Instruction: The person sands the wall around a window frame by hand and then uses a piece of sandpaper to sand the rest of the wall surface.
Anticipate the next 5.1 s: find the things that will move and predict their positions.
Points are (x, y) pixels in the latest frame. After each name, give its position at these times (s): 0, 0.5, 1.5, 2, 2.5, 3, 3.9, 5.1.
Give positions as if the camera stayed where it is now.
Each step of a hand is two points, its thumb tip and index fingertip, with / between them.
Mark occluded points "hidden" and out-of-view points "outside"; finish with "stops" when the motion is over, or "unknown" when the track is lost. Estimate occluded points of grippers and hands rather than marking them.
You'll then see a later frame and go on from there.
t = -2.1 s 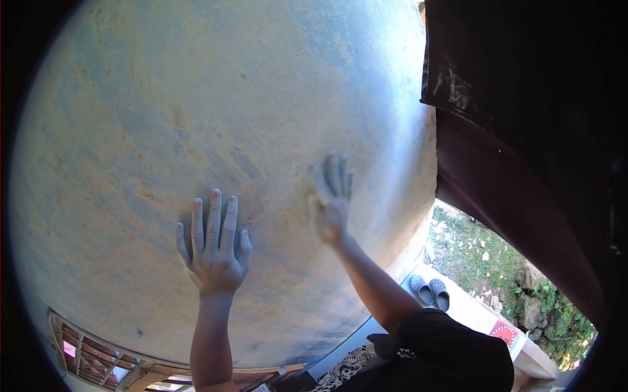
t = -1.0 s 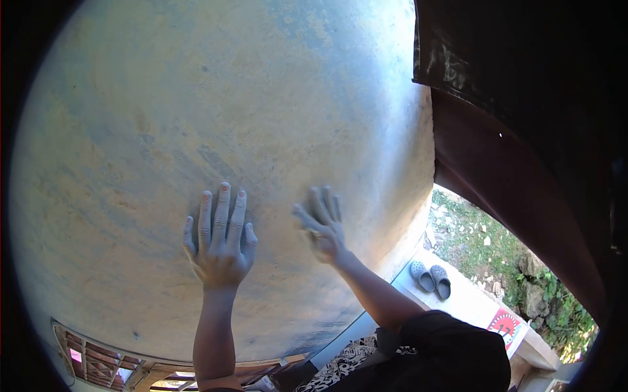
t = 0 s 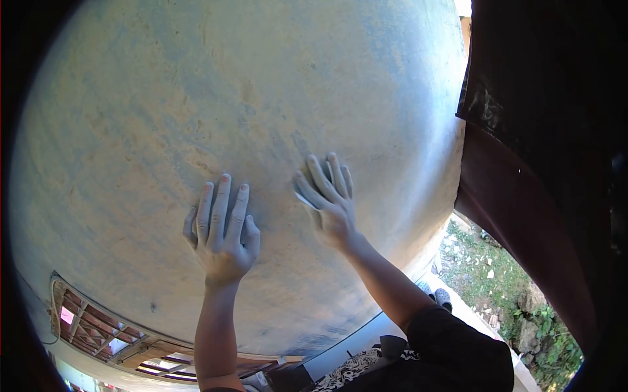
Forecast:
small folded piece of sandpaper: (308, 193) (302, 187) (323, 185) (338, 168) (298, 141) (294, 136) (330, 129) (284, 184)
left hand: (241, 216)/(242, 187) (245, 224)/(249, 197) (240, 234)/(242, 206) (244, 233)/(245, 205) (240, 232)/(243, 206) (252, 224)/(249, 197) (255, 223)/(253, 193) (196, 240)/(179, 208)
right hand: (305, 198)/(294, 175) (293, 194)/(292, 169) (319, 182)/(317, 161) (333, 170)/(332, 147) (295, 152)/(294, 130) (298, 147)/(295, 126) (318, 142)/(313, 118) (263, 199)/(268, 163)

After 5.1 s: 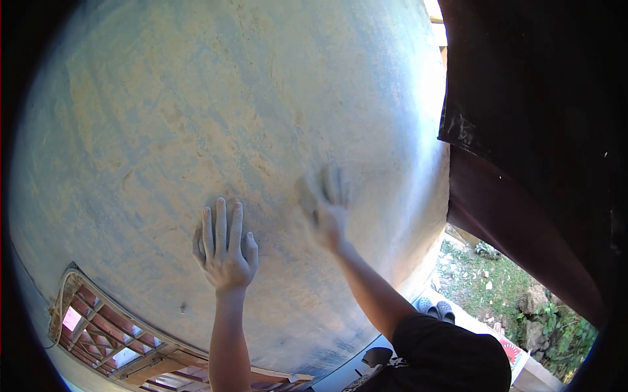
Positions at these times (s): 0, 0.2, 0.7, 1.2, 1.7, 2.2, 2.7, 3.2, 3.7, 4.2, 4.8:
small folded piece of sandpaper: (315, 192) (352, 207) (345, 225) (345, 226) (321, 242) (316, 226) (338, 232) (352, 220) (375, 217) (386, 222) (411, 211)
left hand: (245, 233)/(234, 205) (246, 234)/(236, 207) (259, 239)/(254, 214) (272, 242)/(268, 218) (277, 244)/(277, 220) (277, 248)/(279, 227) (297, 256)/(301, 241) (308, 250)/(315, 230) (333, 233)/(344, 212) (369, 213)/(378, 199) (394, 195)/(401, 184)
right hand: (297, 205)/(303, 175) (338, 212)/(345, 191) (327, 232)/(333, 209) (330, 232)/(335, 211) (316, 249)/(316, 231) (314, 229)/(316, 207) (334, 233)/(344, 212) (353, 223)/(360, 205) (368, 218)/(376, 201) (381, 228)/(386, 209) (404, 211)/(407, 197)

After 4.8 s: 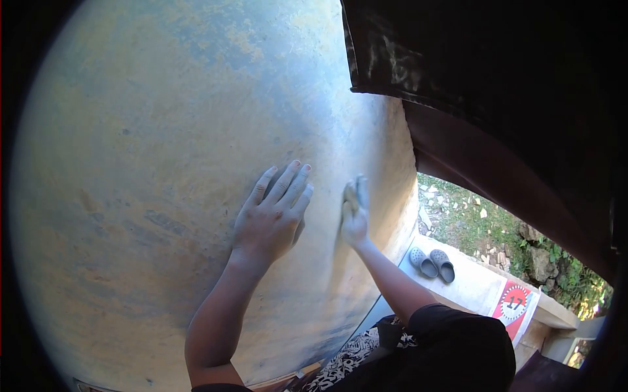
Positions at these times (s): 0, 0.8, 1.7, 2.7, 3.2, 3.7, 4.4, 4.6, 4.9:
small folded piece of sandpaper: (350, 199) (336, 192) (345, 188) (342, 190) (356, 190) (352, 191) (337, 199) (337, 199) (352, 194)
left hand: (298, 212)/(306, 189) (302, 213)/(307, 191) (300, 224)/(305, 204) (304, 225)/(308, 207) (305, 230)/(310, 210) (301, 236)/(307, 217) stops
right hand: (340, 202)/(339, 182) (338, 203)/(333, 187) (337, 204)/(334, 188) (342, 199)/(338, 183) (348, 198)/(347, 182) (346, 202)/(347, 182) (335, 213)/(332, 195) (331, 211)/(332, 194) (341, 206)/(341, 195)

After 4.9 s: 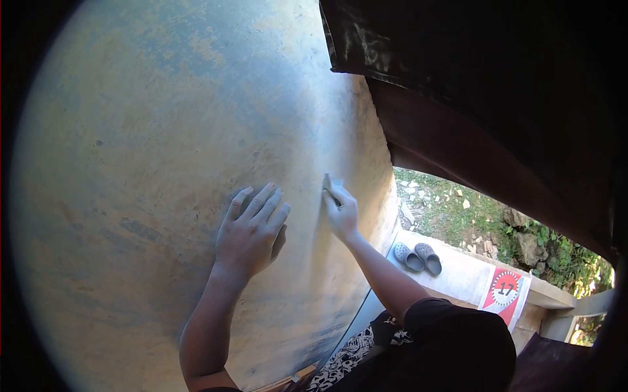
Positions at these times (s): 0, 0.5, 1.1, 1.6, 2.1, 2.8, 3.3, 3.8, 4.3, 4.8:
small folded piece of sandpaper: (331, 183) (336, 184) (306, 190) (298, 188) (304, 186) (334, 183) (328, 177) (326, 179) (322, 182) (306, 189)
left hand: (280, 226)/(284, 207) (281, 227)/(285, 208) (280, 220)/(282, 201) (277, 213)/(275, 194) (277, 211)/(276, 194) (278, 217)/(276, 198) (278, 219)/(278, 202) (279, 223)/(278, 207) stops
right hand: (320, 196)/(319, 184) (332, 190)/(333, 178) (305, 204)/(303, 185) (301, 206)/(296, 188) (304, 201)/(299, 190) (331, 194)/(330, 179) (326, 192)/(322, 175) (329, 195)/(324, 177) (321, 199)/(318, 183) (310, 202)/(306, 186)

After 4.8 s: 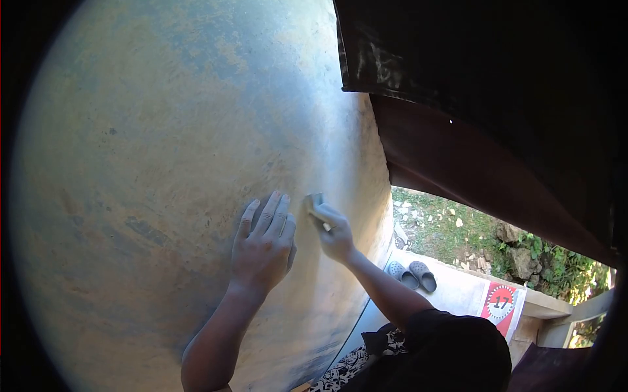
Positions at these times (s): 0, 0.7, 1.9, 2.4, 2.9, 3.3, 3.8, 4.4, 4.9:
small folded piece of sandpaper: (313, 203) (326, 215) (313, 201) (319, 185) (335, 188) (336, 187) (339, 184) (339, 193) (337, 199)
left hand: (289, 236)/(288, 219) (287, 234)/(286, 215) (295, 228)/(297, 205) (295, 223)/(299, 202) (308, 198)/(319, 176) (314, 206)/(321, 186) (314, 208)/(320, 189) (316, 211)/(321, 194) (317, 214)/(322, 198)
right hand: (316, 216)/(313, 199) (321, 226)/(319, 219) (310, 215)/(310, 202) (317, 195)/(315, 185) (337, 194)/(337, 181) (339, 197)/(338, 185) (341, 193)/(340, 185) (336, 205)/(335, 196) (337, 209)/(337, 199)

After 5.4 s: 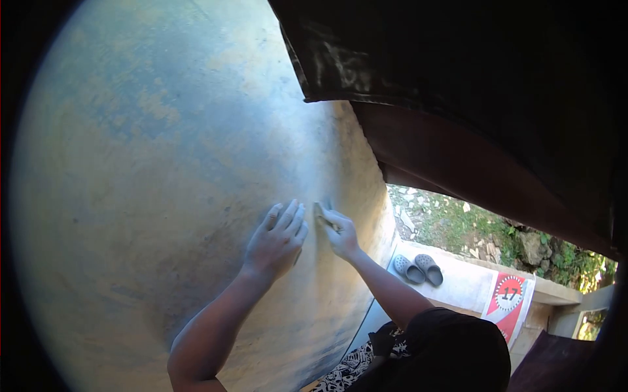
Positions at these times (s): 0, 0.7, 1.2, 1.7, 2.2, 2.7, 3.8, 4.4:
small folded piece of sandpaper: (321, 211) (352, 199) (360, 167) (356, 227) (359, 239) (363, 237) (362, 233) (368, 228)
left hand: (295, 240)/(297, 221) (298, 240)/(301, 223) (299, 259)/(301, 242) (308, 276)/(308, 261) (317, 267)/(318, 254) (321, 265)/(321, 254) unknown
right hand: (320, 221)/(317, 208) (345, 208)/(347, 197) (357, 166)/(363, 154) (349, 234)/(355, 221) (357, 239)/(360, 229) (354, 242)/(358, 228) (358, 236)/(362, 224) (363, 227)/(367, 218)

